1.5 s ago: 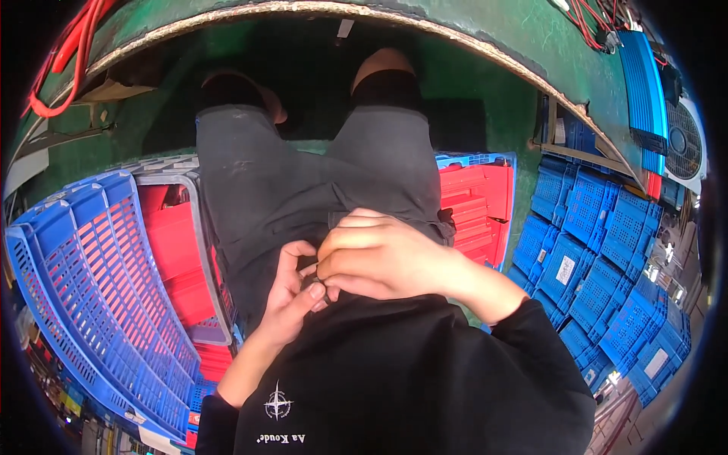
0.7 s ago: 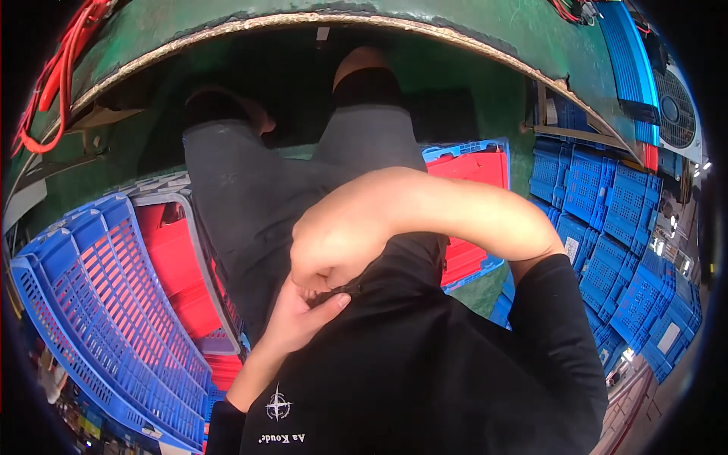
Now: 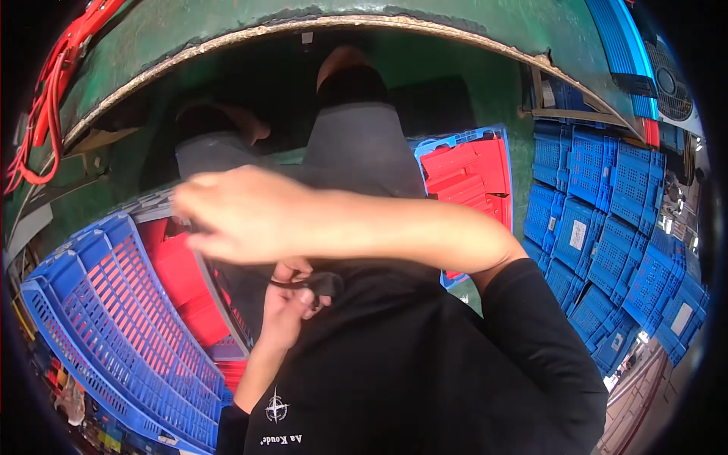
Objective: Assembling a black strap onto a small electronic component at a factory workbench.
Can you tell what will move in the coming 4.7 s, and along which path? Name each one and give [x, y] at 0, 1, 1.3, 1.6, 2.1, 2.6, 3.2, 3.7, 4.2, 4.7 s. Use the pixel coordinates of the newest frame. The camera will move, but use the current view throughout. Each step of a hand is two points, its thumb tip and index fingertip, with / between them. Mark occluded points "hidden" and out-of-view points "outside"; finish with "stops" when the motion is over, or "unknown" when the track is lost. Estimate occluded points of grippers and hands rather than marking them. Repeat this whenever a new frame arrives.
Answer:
black fabric strap: [313, 283] [291, 271] [291, 271] [292, 278] [333, 274] [400, 244] [398, 229] [378, 232] [334, 290] [318, 297]
left hand: [309, 290]/[309, 268] [284, 279]/[294, 250] [295, 283]/[292, 258] [308, 283]/[293, 261] [322, 290]/[310, 268] [324, 296]/[317, 278] [327, 295]/[320, 268] [330, 298]/[316, 251] [331, 298]/[311, 272] [339, 302]/[314, 271]
right hand: [192, 247]/[200, 223] [279, 248]/[298, 225] [327, 267]/[338, 253] [329, 252]/[312, 230] [369, 248]/[358, 244] [448, 160]/[447, 190] [479, 208]/[464, 249] [404, 166]/[417, 174] [359, 284]/[332, 261] [328, 289]/[338, 274]

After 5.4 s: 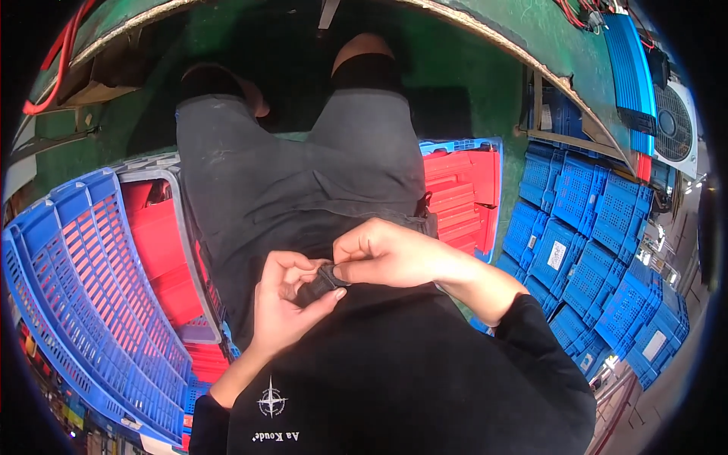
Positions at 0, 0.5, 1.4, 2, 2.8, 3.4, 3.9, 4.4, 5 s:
black fabric strap: [320, 286] [318, 287] [323, 288] [309, 296] [292, 299] [280, 302] [278, 241] [318, 223] [311, 259]
left hand: [337, 294]/[310, 264] [337, 294]/[321, 266] [342, 292]/[330, 266] [342, 294]/[331, 260] [334, 294]/[325, 280] [351, 289]/[339, 267] [343, 287]/[333, 263] [320, 305]/[314, 272] [306, 313]/[311, 295]
right hand: [339, 276]/[355, 283] [338, 278]/[345, 279] [338, 271]/[334, 264] [337, 277]/[337, 270] [143, 447]/[114, 395] [265, 288]/[286, 255] [299, 274]/[309, 271] [335, 256]/[320, 257] [335, 260]/[317, 264]

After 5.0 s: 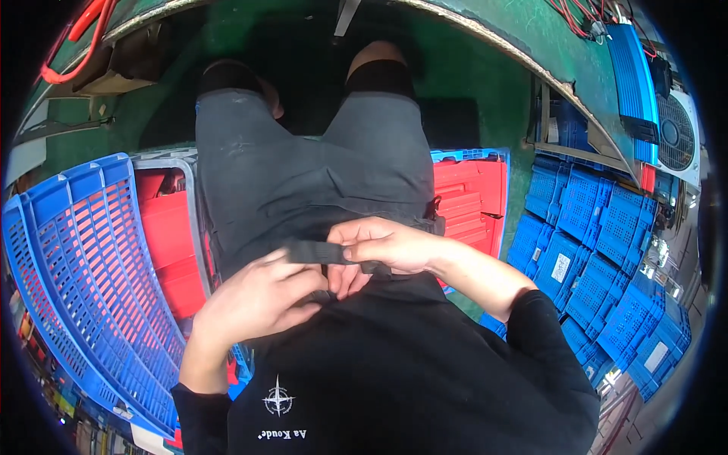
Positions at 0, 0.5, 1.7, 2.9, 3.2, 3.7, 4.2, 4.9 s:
black fabric strap: [321, 253] [319, 294] [310, 296] [308, 294] [311, 298] [310, 290] [331, 286] [331, 256]
left hand: [312, 307]/[320, 288] [320, 306]/[295, 293] [319, 303]/[303, 284] [323, 302]/[290, 294] [324, 309]/[296, 292] [312, 306]/[295, 286] [308, 307]/[315, 291] [312, 273]/[304, 264]
right hand: [344, 254]/[326, 258] [319, 273]/[350, 283] [319, 293]/[325, 281] [313, 288]/[316, 285] [316, 296]/[312, 293] [310, 285]/[309, 290] [330, 279]/[333, 282] [320, 281]/[318, 259]

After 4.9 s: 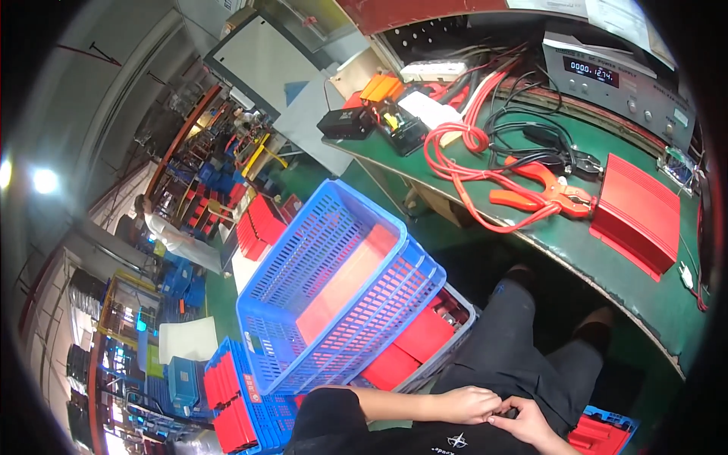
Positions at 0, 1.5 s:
black fabric strap: [506, 414] [464, 407]
left hand: [488, 416]/[491, 408] [429, 369]/[426, 359]
right hand: [489, 422]/[496, 412] [484, 437]/[495, 425]

